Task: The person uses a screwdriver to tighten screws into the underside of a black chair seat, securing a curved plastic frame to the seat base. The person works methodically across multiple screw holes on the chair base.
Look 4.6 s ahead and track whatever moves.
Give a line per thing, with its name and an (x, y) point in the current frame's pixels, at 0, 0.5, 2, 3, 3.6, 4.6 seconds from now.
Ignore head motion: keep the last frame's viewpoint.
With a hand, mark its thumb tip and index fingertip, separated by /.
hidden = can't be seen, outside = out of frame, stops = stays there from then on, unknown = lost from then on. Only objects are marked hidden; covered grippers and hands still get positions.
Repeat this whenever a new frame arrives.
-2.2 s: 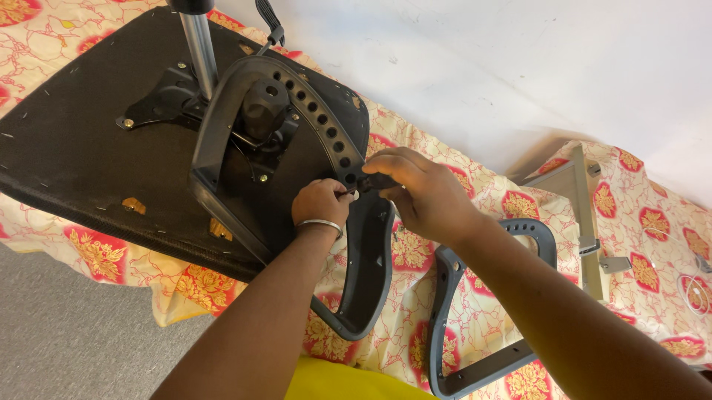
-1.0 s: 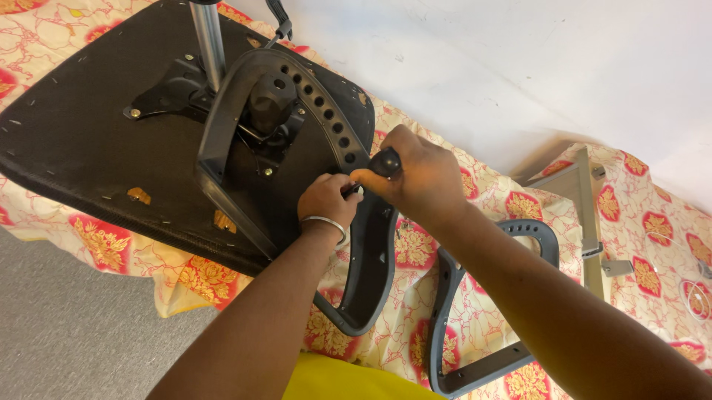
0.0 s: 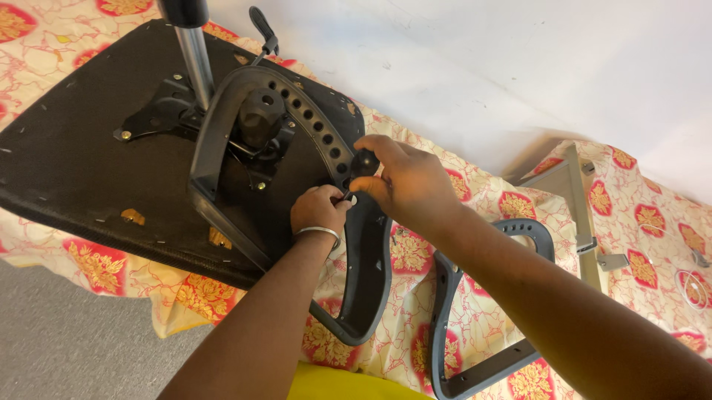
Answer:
black-handled screwdriver: (362, 169) (370, 185) (362, 204) (361, 188) (351, 184) (386, 179)
right hand: (353, 188)/(363, 147) (355, 198)/(360, 167) (365, 216)/(353, 211) (365, 199)/(351, 173) (355, 194)/(339, 171) (378, 192)/(381, 157)

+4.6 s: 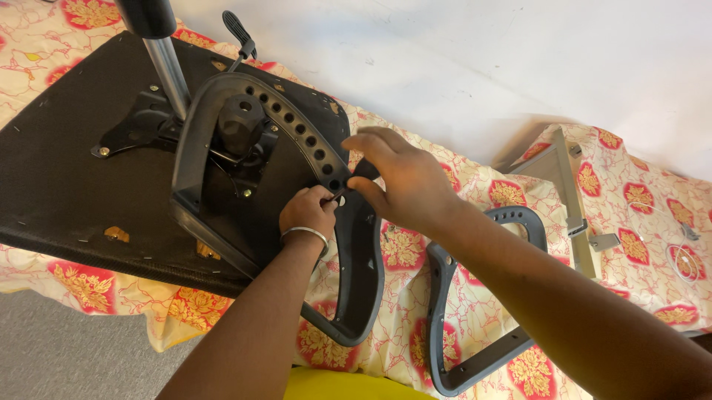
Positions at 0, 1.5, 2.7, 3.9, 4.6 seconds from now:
right hand: (353, 187)/(352, 152) (345, 185)/(356, 158) (341, 181)/(350, 153) (348, 186)/(339, 161) (338, 191)/(355, 158)

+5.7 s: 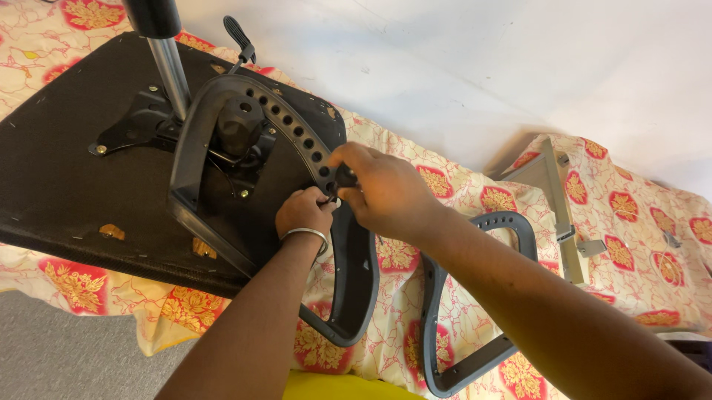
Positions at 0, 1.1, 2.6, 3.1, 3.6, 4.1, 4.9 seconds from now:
right hand: (342, 194)/(337, 161) (332, 183)/(349, 151) (334, 183)/(338, 153) (339, 178)/(350, 144) (338, 188)/(351, 154) (338, 185)/(348, 150) (346, 184)/(345, 144)

